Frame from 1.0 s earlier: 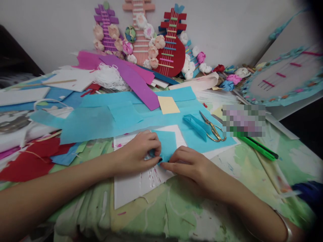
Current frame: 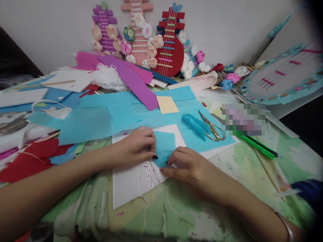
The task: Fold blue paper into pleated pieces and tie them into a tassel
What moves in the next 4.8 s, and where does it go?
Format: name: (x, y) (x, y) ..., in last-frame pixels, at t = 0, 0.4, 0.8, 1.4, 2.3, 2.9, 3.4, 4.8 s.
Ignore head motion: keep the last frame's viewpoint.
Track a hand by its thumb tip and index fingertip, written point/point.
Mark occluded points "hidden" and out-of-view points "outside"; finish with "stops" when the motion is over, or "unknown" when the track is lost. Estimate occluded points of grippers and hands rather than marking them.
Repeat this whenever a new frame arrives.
small blue tissue paper square: (164, 147) (163, 147) (164, 146) (165, 146) (167, 150) (167, 150) (166, 150) (168, 152)
left hand: (156, 153)/(152, 155) (157, 154)/(151, 154) (156, 153)/(150, 153) (159, 155)/(155, 154) (159, 167)/(161, 174) (157, 174)/(157, 183) (155, 173)/(159, 182) (153, 167)/(146, 166)
right hand: (172, 175)/(161, 174) (172, 174)/(162, 174) (172, 177)/(161, 178) (174, 178)/(161, 178) (174, 165)/(175, 167) (175, 165)/(175, 166) (174, 164)/(175, 166) (194, 148)/(176, 143)

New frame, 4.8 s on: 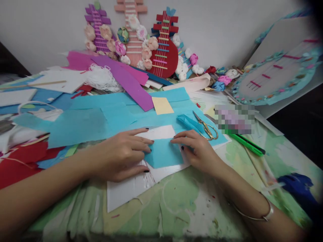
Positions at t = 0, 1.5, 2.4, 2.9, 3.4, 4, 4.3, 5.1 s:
small blue tissue paper square: (164, 153) (159, 152) (161, 147) (163, 148) (163, 148) (163, 151) stops
left hand: (148, 168)/(141, 167) (155, 168)/(160, 140) (151, 151)/(157, 154) (155, 165)/(160, 172) (152, 157)/(161, 164) (156, 152)/(161, 151) (158, 153)/(163, 152) (158, 153)/(158, 157)
right hand: (189, 147)/(171, 144) (175, 157)/(170, 158) (175, 161)/(171, 157) (178, 156)/(171, 160) (180, 155)/(168, 161) (173, 157)/(164, 140) (170, 158)/(163, 140) (169, 159)/(161, 145)

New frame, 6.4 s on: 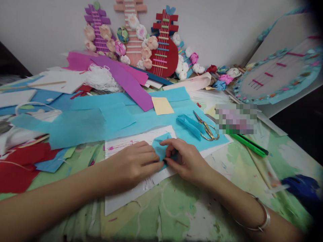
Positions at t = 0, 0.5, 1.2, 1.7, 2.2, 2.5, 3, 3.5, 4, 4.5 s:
left hand: (157, 168)/(162, 170) (157, 169)/(165, 170) (157, 170)/(165, 170) (156, 166)/(163, 168) (154, 155)/(154, 151) (152, 153)/(154, 153) (153, 154)/(154, 153) (152, 154)/(155, 152) (151, 153)/(156, 148) (147, 153)/(154, 156)
right hand: (169, 159)/(160, 147) (170, 162)/(159, 147) (181, 158)/(167, 144) (182, 157)/(172, 158) (170, 170)/(162, 174) (171, 171)/(161, 176) (171, 172)/(162, 176) (170, 172)/(159, 174) (168, 173)/(160, 174) (170, 172)/(159, 170)

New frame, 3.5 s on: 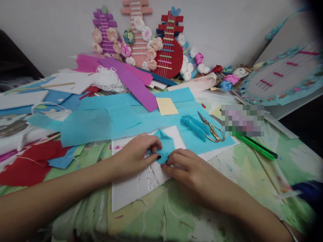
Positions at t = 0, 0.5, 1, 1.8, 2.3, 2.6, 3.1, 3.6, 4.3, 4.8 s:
small blue tissue paper square: (165, 148) (165, 148) (164, 146) (164, 148) (164, 148) (164, 148) (164, 148) (164, 147) (166, 141) (162, 142)
left hand: (157, 154)/(160, 152) (156, 153)/(160, 148) (152, 153)/(159, 156) (157, 173)/(162, 177) (156, 172)/(164, 175) (158, 176)/(167, 174) (156, 178)/(167, 174) (157, 176)/(171, 172) unknown
right hand: (175, 173)/(163, 174) (173, 173)/(165, 174) (175, 172)/(164, 170) (175, 158)/(173, 160) (174, 157)/(173, 158) (173, 158)/(173, 158) (174, 158)/(173, 158) (173, 161)/(173, 157) (185, 156)/(176, 152) (184, 156)/(175, 154)

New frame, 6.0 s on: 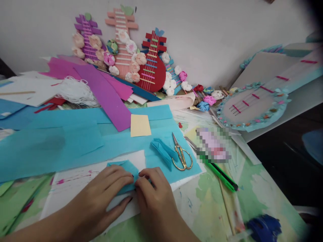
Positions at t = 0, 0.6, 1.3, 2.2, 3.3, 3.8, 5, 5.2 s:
left hand: (126, 191)/(133, 184) (127, 189)/(133, 190) (105, 183)/(111, 185) (110, 178)/(113, 182) (110, 176)/(109, 181) (108, 177)/(109, 181) (109, 178)/(109, 184) (109, 179)/(109, 184)
right hand: (143, 182)/(135, 188) (143, 180)/(136, 187) (149, 173)/(142, 178) (141, 180)/(133, 184) (141, 178)/(138, 182) stops

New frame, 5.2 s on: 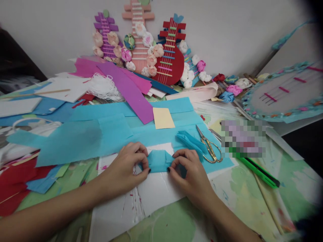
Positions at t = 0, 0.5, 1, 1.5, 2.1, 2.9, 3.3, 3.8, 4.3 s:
left hand: (145, 167)/(145, 172) (145, 167)/(150, 170) (149, 168)/(153, 171) (149, 176)/(151, 178) (148, 182)/(157, 175) (147, 184)/(154, 177) (147, 181)/(159, 172) (147, 182)/(161, 174) (148, 180)/(156, 174)
right hand: (173, 167)/(173, 171) (174, 168)/(170, 169) (174, 172)/(165, 171) (171, 174)/(166, 175) (170, 181)/(162, 170) (175, 181)/(171, 185) (177, 181)/(172, 183) (173, 180)/(166, 172) (174, 179)/(168, 174)

